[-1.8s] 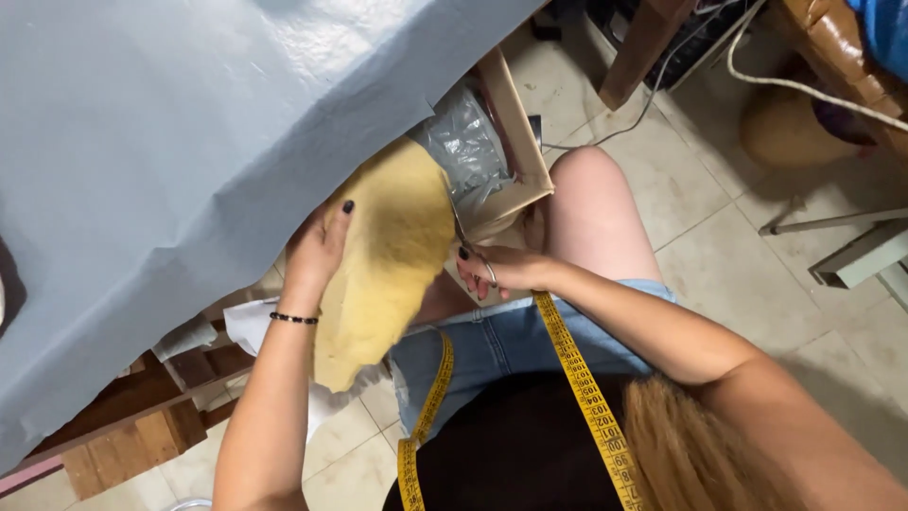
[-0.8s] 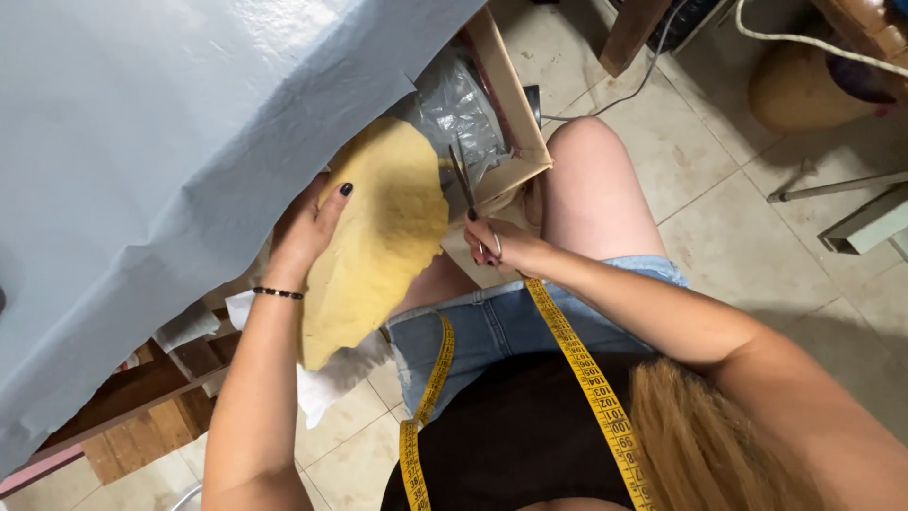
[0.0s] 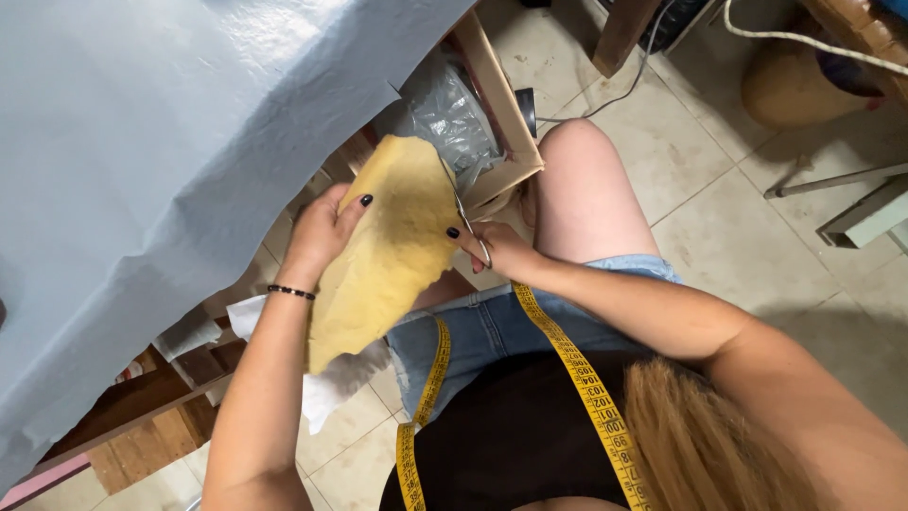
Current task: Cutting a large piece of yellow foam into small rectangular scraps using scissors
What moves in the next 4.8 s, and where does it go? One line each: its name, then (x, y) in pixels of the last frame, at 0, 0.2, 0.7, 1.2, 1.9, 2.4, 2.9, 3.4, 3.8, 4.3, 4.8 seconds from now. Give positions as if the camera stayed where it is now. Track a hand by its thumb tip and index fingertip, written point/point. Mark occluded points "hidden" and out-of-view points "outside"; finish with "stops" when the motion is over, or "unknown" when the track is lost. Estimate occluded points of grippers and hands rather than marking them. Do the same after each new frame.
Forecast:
large yellow foam piece: (383, 250) (376, 244) (378, 257) (373, 253) (373, 247) (384, 247) (391, 237) (395, 229) (396, 223) (407, 231) (423, 236)
metal scissors: (464, 217) (464, 220) (463, 227) (462, 209) (464, 212) (471, 215) (476, 231) (477, 217) (479, 197) (484, 208) (493, 209)
left hand: (366, 199)/(367, 190) (367, 202)/(366, 192) (371, 211)/(374, 200) (370, 199)/(370, 193) (377, 200)/(375, 189) (412, 170)/(409, 173) (421, 185)/(428, 179) (420, 179)/(419, 180) (421, 187)/(420, 166) (436, 186)/(431, 168) (435, 178)/(425, 161)
right hand: (451, 231)/(470, 260) (451, 234)/(473, 259) (442, 233)/(465, 263) (455, 231)/(473, 255) (452, 231)/(474, 255) (457, 232)/(477, 253) (465, 251)/(485, 250) (463, 237)/(486, 254) (481, 231)/(501, 244) (480, 245)/(513, 228) (487, 237)/(523, 245)

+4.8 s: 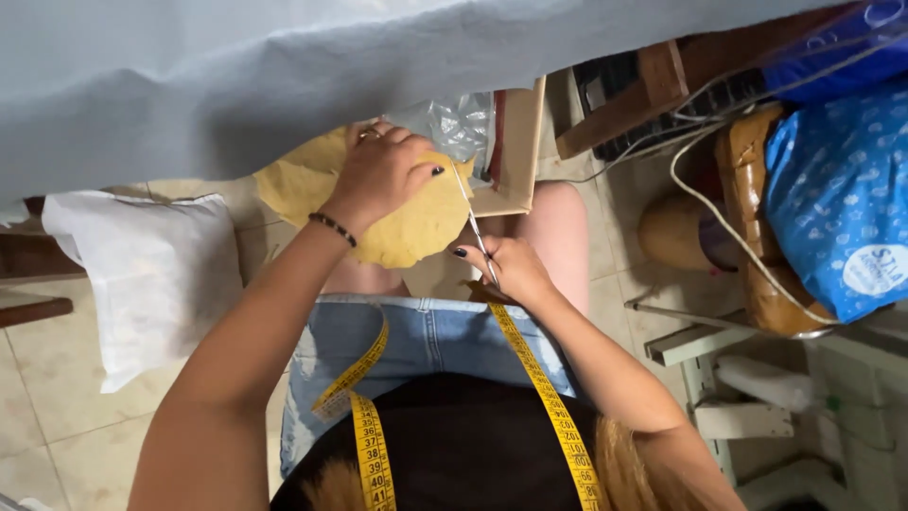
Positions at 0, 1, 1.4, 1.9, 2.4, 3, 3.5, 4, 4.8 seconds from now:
large yellow foam piece: (390, 220) (384, 211) (387, 189) (330, 182) (293, 198) (300, 191) (295, 175) (316, 169) (323, 163)
metal scissors: (474, 227) (482, 213) (513, 174) (519, 184) (456, 229) (461, 217) (456, 215) (455, 222) (458, 222)
left hand: (431, 170)/(427, 149) (428, 160)/(425, 156) (446, 164)/(436, 150) (421, 202)/(434, 179) (396, 201)/(423, 164) (400, 189)/(431, 160) (380, 183)/(408, 149) (408, 194)/(448, 185) (398, 200)/(431, 174)
right hand: (459, 250)/(485, 272) (472, 232)/(475, 252) (464, 198)/(469, 195) (497, 201)/(484, 216) (439, 258)/(450, 263) (450, 242)/(462, 267) (447, 243)/(457, 265) (449, 251)/(449, 258) (450, 243)/(457, 264)

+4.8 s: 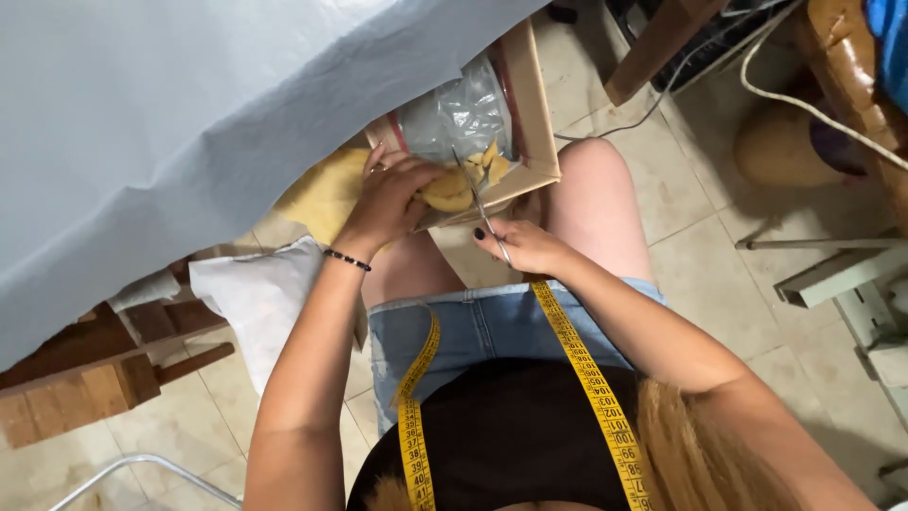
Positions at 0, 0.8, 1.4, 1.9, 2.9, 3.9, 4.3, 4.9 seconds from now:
large yellow foam piece: (345, 192) (348, 195) (347, 209) (345, 211) (395, 209) (431, 230) (350, 193) (348, 205)
metal scissors: (481, 210) (497, 203) (483, 201) (489, 206) (509, 161) (514, 157) (499, 148) (526, 172)
left hand: (420, 204)/(444, 171) (441, 221)/(440, 137) (453, 218)/(449, 150) (449, 223)/(435, 137) (431, 150)/(408, 110) (473, 208)/(457, 171) (445, 160)/(455, 149) (441, 169)/(444, 166)
right hand: (475, 233)/(492, 250) (486, 227)/(498, 246) (471, 224)/(488, 247) (479, 230)/(500, 255) (465, 208)/(469, 202) (476, 205)/(476, 196) (489, 183)/(488, 156) (509, 210)/(514, 211)

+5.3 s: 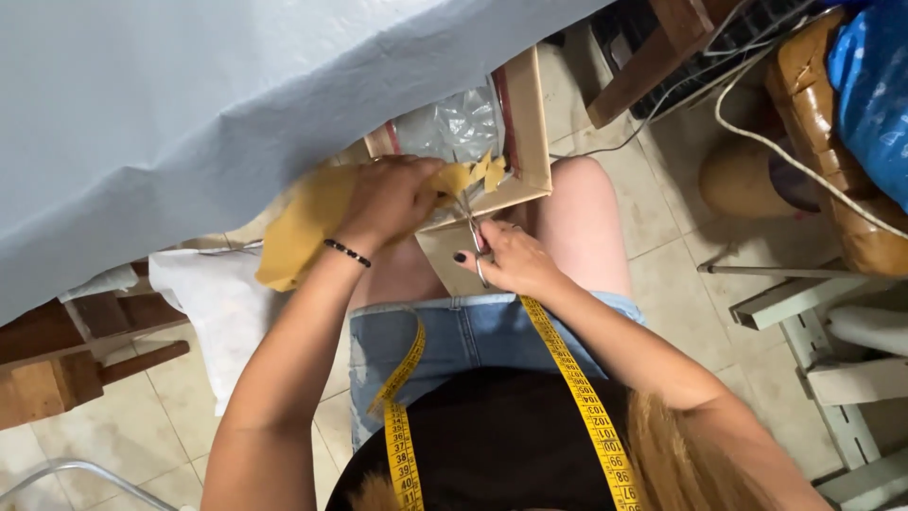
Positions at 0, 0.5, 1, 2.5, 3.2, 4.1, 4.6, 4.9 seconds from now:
large yellow foam piece: (329, 213) (340, 216) (331, 210) (350, 190) (356, 182) (326, 202) (389, 231) (393, 235)
left hand: (430, 191)/(445, 169) (444, 199)/(452, 170) (437, 195)/(447, 179) (450, 186)/(455, 179) (445, 183)/(447, 187) (416, 214)/(411, 188) (460, 183)/(461, 169) (462, 198)/(464, 183)
right hand: (460, 257)/(483, 251) (472, 244)/(486, 254) (470, 241)/(484, 254) (464, 234)/(486, 261) (466, 249)/(484, 265) (470, 251)/(477, 253) (454, 248)/(472, 249) (454, 235)/(474, 245)

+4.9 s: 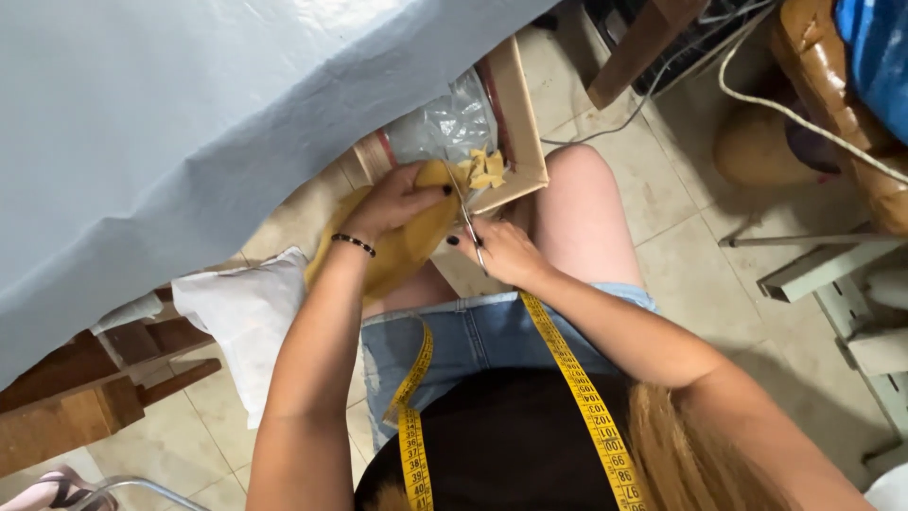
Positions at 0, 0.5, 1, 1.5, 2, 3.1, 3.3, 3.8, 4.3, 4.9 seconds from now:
large yellow foam piece: (389, 241) (387, 244) (386, 242) (375, 240) (364, 247) (354, 243) (350, 247) (354, 246) (356, 245) (345, 233)
metal scissors: (467, 219) (464, 211) (464, 208) (474, 203) (477, 215) (485, 211) (485, 206) (487, 212) (488, 212) (495, 184)
left hand: (452, 197)/(455, 182) (447, 199)/(445, 181) (444, 192)/(445, 177) (445, 196)/(445, 176) (443, 206)/(444, 188) (447, 205)/(451, 187) (443, 207)/(448, 198) (450, 207)/(450, 191) (452, 206)/(453, 193) (428, 189)/(426, 159)
right hand: (450, 234)/(472, 242) (443, 233)/(459, 244) (452, 236)/(469, 251) (464, 228)/(480, 251) (467, 251)/(502, 234) (484, 248)/(525, 220) (489, 240)/(518, 214) (481, 240)/(523, 238) (482, 237)/(521, 237) (484, 226)/(475, 211)

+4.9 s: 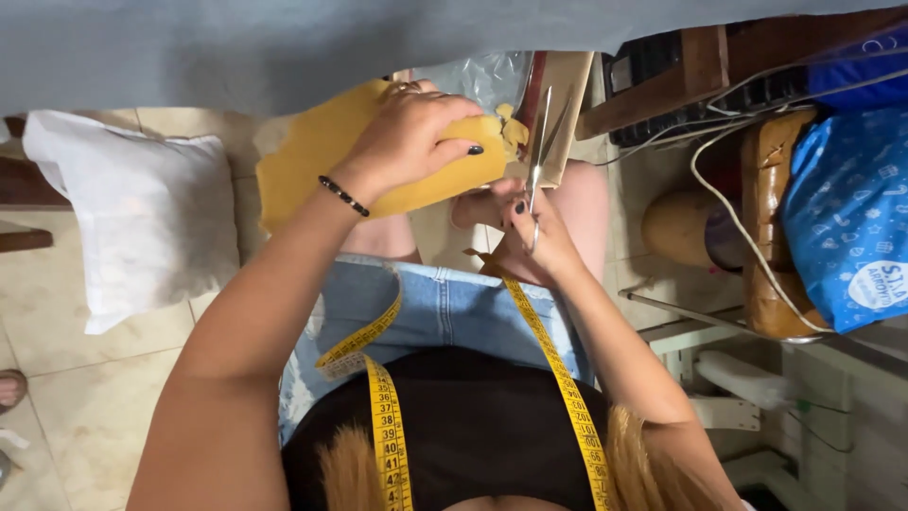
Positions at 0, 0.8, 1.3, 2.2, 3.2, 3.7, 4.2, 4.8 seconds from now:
large yellow foam piece: (355, 153) (363, 154) (364, 163) (386, 221) (373, 183) (386, 203) (382, 202) (402, 203)
metal scissors: (536, 170) (554, 143) (557, 136) (488, 190) (490, 183) (493, 198) (487, 188) (492, 183)
left hand: (467, 145)/(478, 114) (455, 189)/(476, 120) (452, 164)/(465, 120) (458, 181)/(445, 145) (438, 178)/(443, 135) (460, 173)/(456, 134) (457, 167)/(447, 130) (477, 169)/(463, 122)
right hand: (516, 207)/(497, 188) (487, 159)/(494, 152) (512, 157)/(525, 153) (467, 209)/(476, 246) (474, 218)/(486, 240) (475, 234)/(488, 229) (468, 211)/(476, 244) (472, 205)/(474, 213)

